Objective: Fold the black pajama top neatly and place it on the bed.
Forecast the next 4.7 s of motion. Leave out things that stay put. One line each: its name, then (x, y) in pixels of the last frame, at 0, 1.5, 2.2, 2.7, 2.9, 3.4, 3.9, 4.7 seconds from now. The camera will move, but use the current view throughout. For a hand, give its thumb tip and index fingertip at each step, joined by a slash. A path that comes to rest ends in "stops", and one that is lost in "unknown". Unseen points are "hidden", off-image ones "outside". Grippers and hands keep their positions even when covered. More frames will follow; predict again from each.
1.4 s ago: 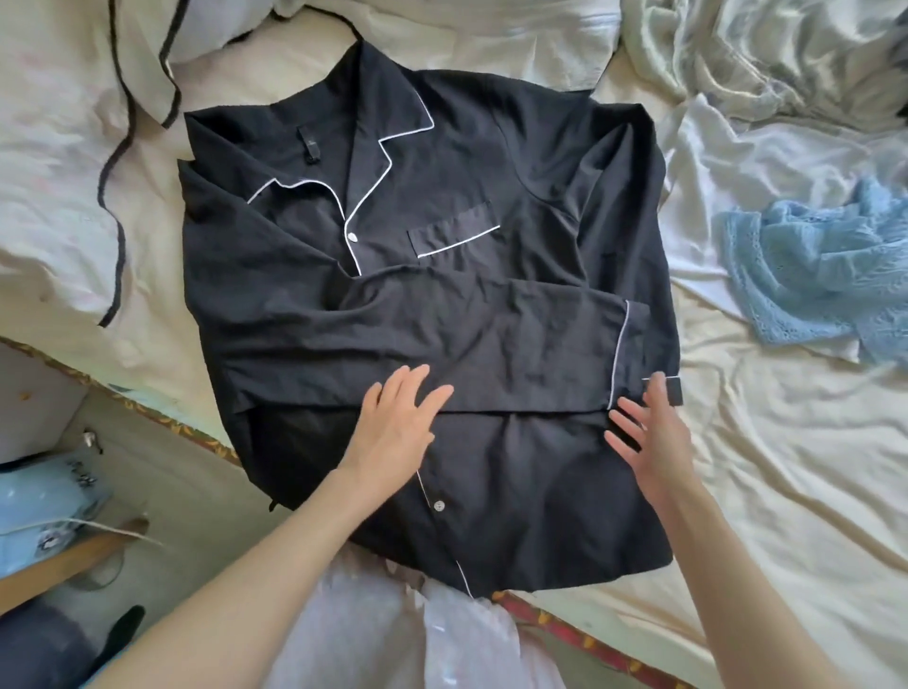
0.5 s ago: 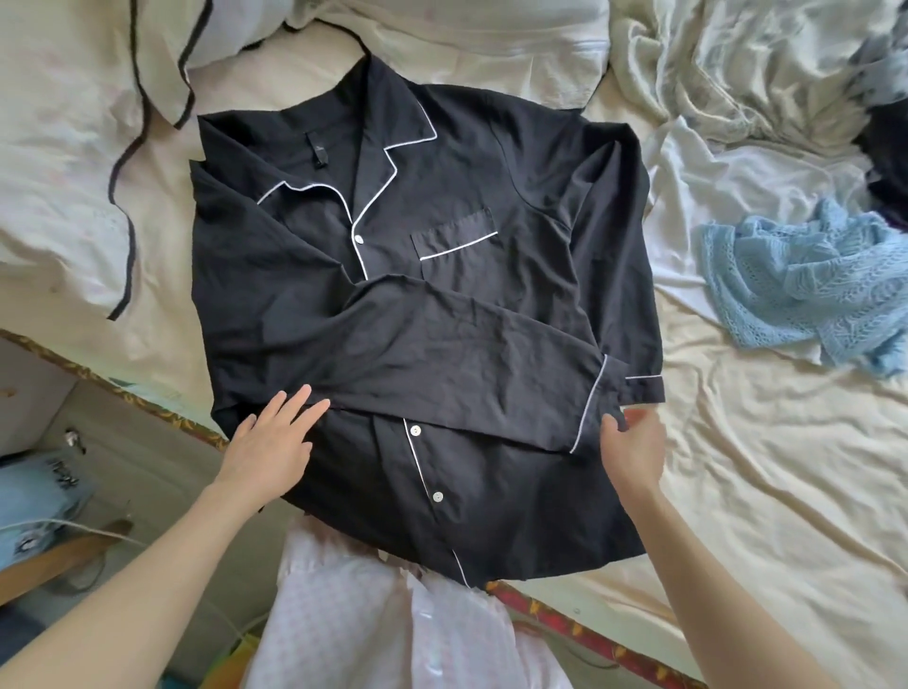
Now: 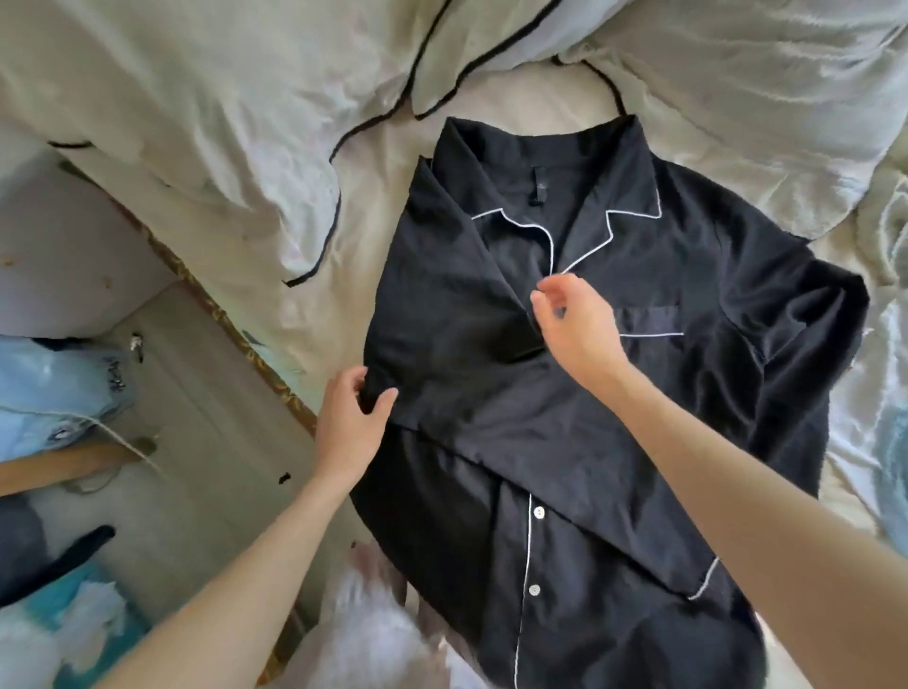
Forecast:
black pajama top with white piping: (582, 405) (532, 379) (563, 391) (574, 404) (595, 419) (616, 450) (547, 404) (546, 384)
left hand: (390, 384)/(365, 365) (341, 357)/(319, 323) (551, 522)/(561, 462) (594, 511)/(607, 472) (602, 504)/(604, 475) (722, 504)/(696, 464) (420, 427)/(408, 453) (668, 234)/(656, 210)
right hand: (536, 291)/(537, 287) (453, 251)/(460, 224) (654, 540)/(659, 500) (803, 500)/(811, 523) (907, 495)/(899, 508) (661, 568)/(633, 535) (674, 477)/(664, 482) (709, 374)/(698, 372)

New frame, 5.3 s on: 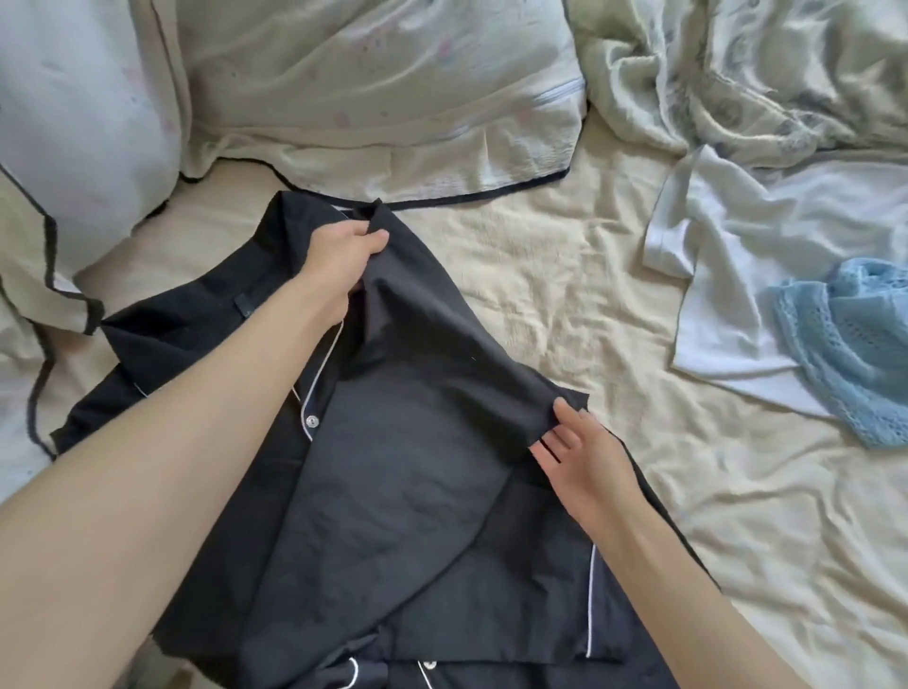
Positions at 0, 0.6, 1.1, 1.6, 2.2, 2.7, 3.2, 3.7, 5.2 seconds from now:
black pajama top with white piping: (383, 476) (388, 478) (384, 523) (346, 542) (340, 551) (352, 541) (374, 566) (378, 590) (330, 490)
left hand: (387, 234)/(392, 229) (409, 244)/(381, 228) (294, 519)/(287, 489) outside outside outside/(224, 666) outside outside (181, 657)/(188, 636)
right hand: (546, 404)/(546, 401) (535, 401)/(525, 392) (444, 558)/(446, 571) (340, 659)/(347, 672) outside outside outside (683, 677)/(687, 631) (550, 444)/(551, 448)

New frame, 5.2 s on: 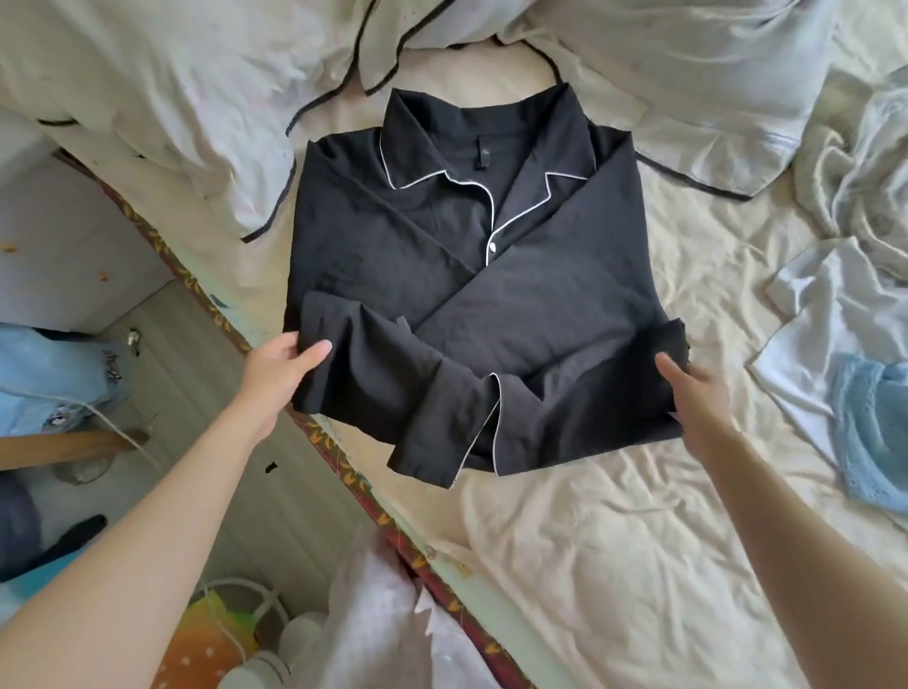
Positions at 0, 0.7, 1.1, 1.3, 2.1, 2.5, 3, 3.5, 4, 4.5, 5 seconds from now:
black pajama top with white piping: (482, 298) (484, 273) (485, 279) (484, 280) (483, 271) (479, 264) (480, 268) (480, 248) (476, 254) stops
left hand: (330, 337)/(326, 334) (260, 208)/(257, 194) (306, 231)/(317, 186) (312, 179)/(298, 170) (260, 119)/(239, 110) (277, 107)/(249, 69) (452, 265)/(452, 227) (423, 281)/(420, 242) (298, 349)/(276, 319) (284, 368)/(286, 377) (268, 367)/(278, 376)
right hand: (657, 354)/(654, 359) (702, 220)/(693, 222) (638, 244)/(648, 167) (621, 270)/(608, 221) (682, 141)/(688, 134) (681, 116)/(703, 109) (522, 228)/(529, 197) (509, 264)/(515, 223) (626, 345)/(630, 327) (687, 363)/(677, 367) (699, 352)/(720, 354)

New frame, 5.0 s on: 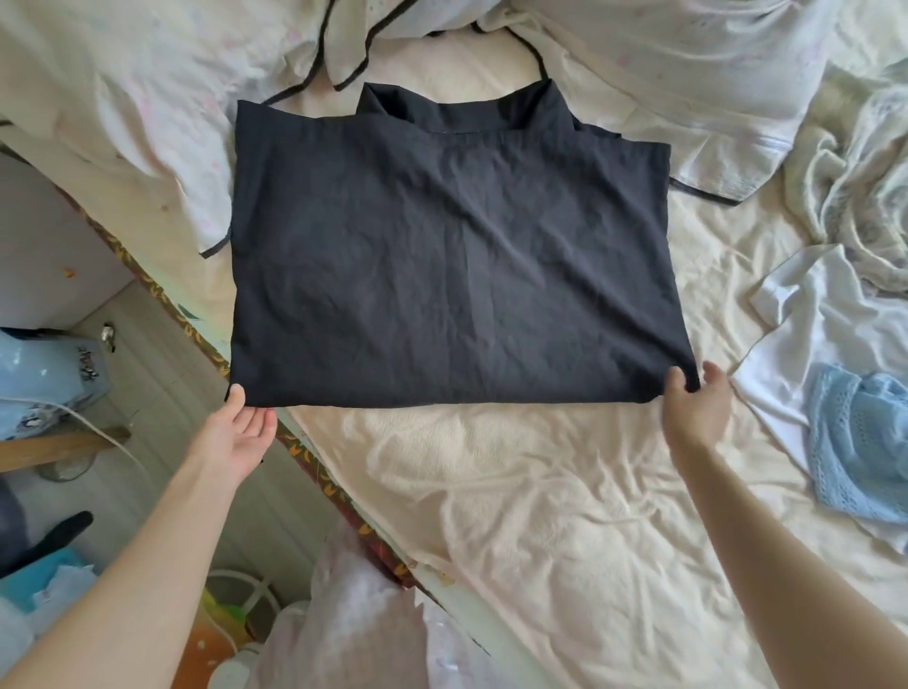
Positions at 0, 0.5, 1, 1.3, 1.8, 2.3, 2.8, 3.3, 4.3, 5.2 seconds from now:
black pajama top with white piping: (454, 259) (470, 261) (540, 265) (559, 258) (551, 258) (565, 269) (566, 288) (530, 467) (535, 371) (519, 364)
left hand: (240, 385)/(252, 391) (232, 399)/(237, 405) (465, 269)/(458, 283) (666, 372)/(676, 353) (502, 418)/(516, 359) (493, 364)/(480, 367) (485, 383)/(486, 382) (430, 565)/(418, 557) (468, 299)/(453, 310) (494, 358)/(501, 315)
right hand: (680, 368)/(701, 367) (461, 387)/(469, 343) (577, 334)/(552, 331) (719, 333)/(667, 334) (661, 323)/(658, 330) (676, 358)/(676, 368) (659, 410)/(654, 413) (633, 622)/(638, 603) (660, 332)/(660, 364) (583, 366)/(591, 329)

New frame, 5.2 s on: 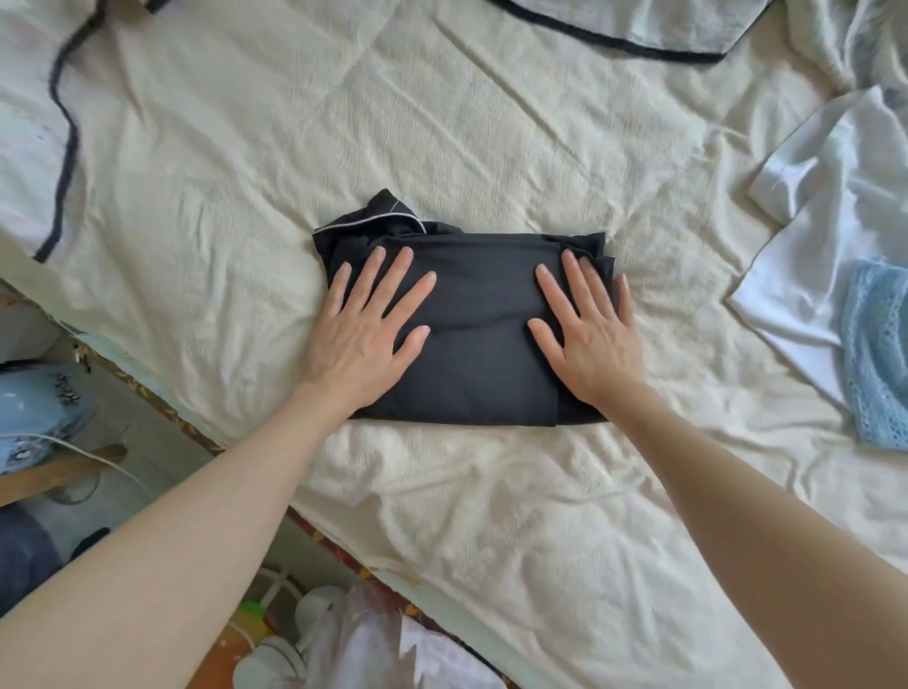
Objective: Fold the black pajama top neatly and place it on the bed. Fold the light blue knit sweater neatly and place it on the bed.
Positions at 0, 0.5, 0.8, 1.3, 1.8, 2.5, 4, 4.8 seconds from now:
black pajama top with white piping: (471, 324) (469, 325) (467, 333) (485, 579) outside outside outside outside
left hand: (419, 325)/(421, 271) (368, 326)/(332, 270) (372, 330)/(347, 268) (385, 547)/(379, 469) outside outside outside (746, 554)/(792, 461)
right hand: (533, 316)/(543, 267) (545, 345)/(589, 282) (563, 355)/(595, 305) (600, 621)/(634, 559) outside outside outside outside

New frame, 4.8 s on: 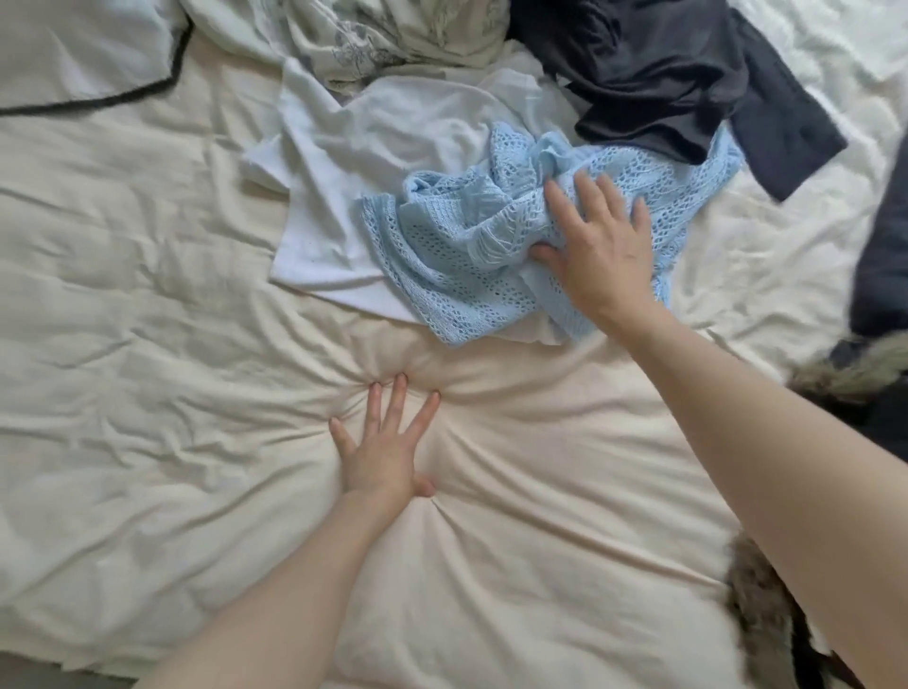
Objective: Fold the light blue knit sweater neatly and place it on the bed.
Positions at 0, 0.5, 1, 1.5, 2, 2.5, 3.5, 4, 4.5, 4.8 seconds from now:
light blue knit sweater: (532, 234) (567, 303) (566, 367) (556, 379) (556, 430) outside hidden hidden hidden hidden
left hand: (436, 484)/(429, 384) (422, 450)/(427, 388) (509, 459)/(480, 392) (412, 503)/(422, 488) (595, 567)/(575, 552) outside unknown
right hand: (537, 245)/(556, 187) (571, 444)/(571, 439) (584, 562)/(576, 558) (604, 419)/(614, 458) (599, 604)/(589, 593) outside unknown

